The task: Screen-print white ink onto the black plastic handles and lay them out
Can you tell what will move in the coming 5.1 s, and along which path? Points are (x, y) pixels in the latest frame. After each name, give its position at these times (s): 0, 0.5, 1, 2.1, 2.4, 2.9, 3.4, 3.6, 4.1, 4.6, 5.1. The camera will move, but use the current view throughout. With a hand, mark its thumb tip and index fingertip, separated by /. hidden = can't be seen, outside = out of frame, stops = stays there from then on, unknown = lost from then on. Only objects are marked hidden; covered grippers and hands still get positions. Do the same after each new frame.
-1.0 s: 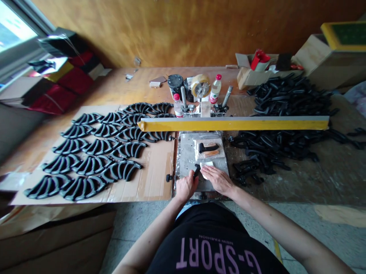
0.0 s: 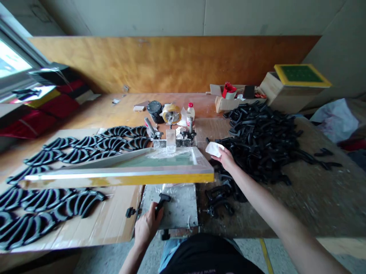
screen printing frame with yellow edge: (152, 164) (152, 164) (152, 164) (165, 194) (166, 194) (164, 196) (159, 157) (163, 159) (163, 159) (170, 154) (166, 189)
small ink squeegee: (171, 139) (171, 139) (171, 139) (172, 161) (158, 184) (149, 176) (149, 146) stops
white wiping cloth: (214, 149) (197, 135) (197, 135) hidden hidden hidden hidden hidden hidden hidden hidden
black plastic handle: (162, 202) (201, 192) (220, 156) hidden hidden hidden hidden hidden hidden hidden hidden
black plastic handle: (176, 175) (176, 175) (176, 175) (176, 175) (176, 175) (176, 175) (176, 175) (159, 181) (120, 201) (117, 205) (117, 205)
left hand: (160, 209)/(158, 209) (200, 198)/(197, 196) (190, 184)/(188, 180) (139, 197)/(142, 187) (139, 197)/(142, 187) (136, 198)/(140, 187) (96, 161)/(113, 155) (147, 187)/(157, 190) (124, 201)/(123, 207) (105, 160)/(116, 164) (107, 180)/(126, 179)
right hand: (217, 147)/(214, 146) (211, 147)/(211, 147) (218, 161)/(219, 159) (175, 160)/(175, 158) (170, 182)/(168, 184) (164, 175)/(162, 172) (186, 168)/(186, 162) (164, 191)/(164, 188) (208, 180)/(203, 180) (181, 178)/(177, 178) unknown

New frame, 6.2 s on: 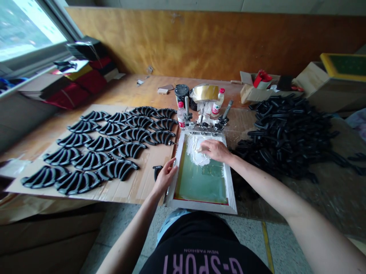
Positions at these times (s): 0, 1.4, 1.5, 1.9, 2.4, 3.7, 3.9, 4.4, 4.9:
screen printing frame with yellow edge: (202, 171) (211, 136) (211, 136) (214, 136) (203, 170) (215, 140) (216, 134) stops
small ink squeegee: (202, 149) (209, 120) stops
black plastic handle: hidden hidden (232, 160) (204, 156) hidden (206, 157) (206, 156) (146, 175) (148, 178)
right hand: (202, 152)/(199, 148) (230, 165)/(233, 166) (227, 162)/(228, 159) (204, 160)/(201, 157) (212, 139)/(212, 129) (225, 144)/(225, 142) (212, 159)/(210, 156) (231, 173)/(224, 173) (215, 159)/(215, 158)

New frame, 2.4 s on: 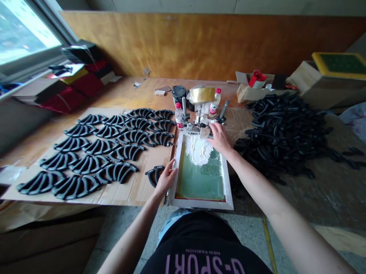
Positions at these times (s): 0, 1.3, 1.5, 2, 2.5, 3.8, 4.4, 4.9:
screen printing frame with yellow edge: (202, 169) (212, 138) (213, 132) (213, 132) (213, 132) (201, 169) (203, 170) (213, 132)
small ink squeegee: (204, 132) (204, 132) (204, 132) (204, 132) (204, 132) (202, 162) (203, 130) (204, 118)
black plastic handle: hidden (205, 156) (204, 156) (145, 177) (147, 180) stops
black plastic handle: hidden hidden hidden hidden (212, 152) hidden hidden (203, 156)
left hand: (177, 169)/(174, 161) (161, 131)/(171, 131) (178, 146)/(184, 147) (150, 178)/(155, 185) (155, 164)/(152, 171) (177, 169)/(176, 163) (168, 161)/(173, 158) (173, 142)/(181, 142)
right hand: (210, 138)/(210, 129) (223, 143)/(223, 141) (210, 159)/(209, 156) (230, 171)/(223, 172) (214, 158)/(213, 157) (206, 160)/(204, 162) (207, 135)/(206, 125) (206, 159)/(206, 156)

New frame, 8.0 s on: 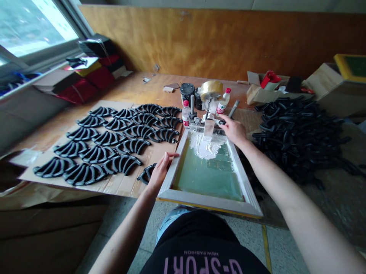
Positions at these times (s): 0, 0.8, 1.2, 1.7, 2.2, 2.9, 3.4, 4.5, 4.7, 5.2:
screen printing frame with yellow edge: (207, 167) (230, 130) (230, 130) (230, 130) (230, 130) (230, 130) (230, 130) (217, 132) (209, 160) (204, 169)
small ink squeegee: (209, 128) (209, 128) (209, 128) (209, 128) (209, 128) (209, 128) (209, 128) (209, 128) (209, 128) (207, 141)
black plastic handle: (163, 169) (163, 169) (156, 171) (166, 154) (160, 149) stops
black plastic handle: (157, 171) (157, 171) (149, 175) (160, 156) (156, 150) stops
black plastic handle: (150, 174) (150, 174) (144, 180) (155, 159) (151, 152) stops
black plastic handle: (144, 179) (144, 179) (138, 186) (149, 163) (145, 154) stops
black plastic handle: hidden (170, 179) (162, 166) (170, 150) (163, 147) (167, 148) stops
left hand: (169, 153)/(178, 154) (161, 175)/(167, 183) (141, 185)/(147, 195) (152, 163)/(156, 169) (150, 164)/(147, 164) (164, 168)/(162, 165) (166, 168)/(164, 166) (166, 125)/(178, 129) (169, 144)/(177, 148) (181, 166)/(179, 160)
right hand: (222, 127)/(222, 119) (174, 184)/(171, 179) (156, 176)/(160, 173) (162, 157)/(169, 157) (161, 158)/(162, 152) (246, 190)/(237, 187) (248, 174)/(242, 170) (206, 159)/(206, 152) unknown

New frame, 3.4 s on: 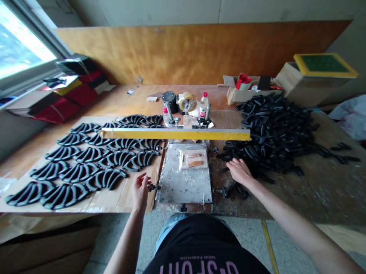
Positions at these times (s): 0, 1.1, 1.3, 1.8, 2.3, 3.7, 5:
screen printing frame with yellow edge: (180, 134) (191, 134) (188, 162) (190, 172) (191, 173) (190, 138) (202, 146)
small ink squeegee: (188, 121) (188, 121) (188, 121) (186, 144) (185, 159) (187, 126) (187, 126)
roll of clear tape: (187, 102) (187, 102) (186, 97) (185, 100) (185, 100) (185, 100) (175, 102)
left hand: (149, 176)/(147, 173) (133, 133)/(150, 136) (141, 151)/(153, 154) (164, 172)/(164, 166) (163, 171)/(163, 165) unknown
right hand: (231, 170)/(225, 167) (189, 161)/(189, 155) unknown

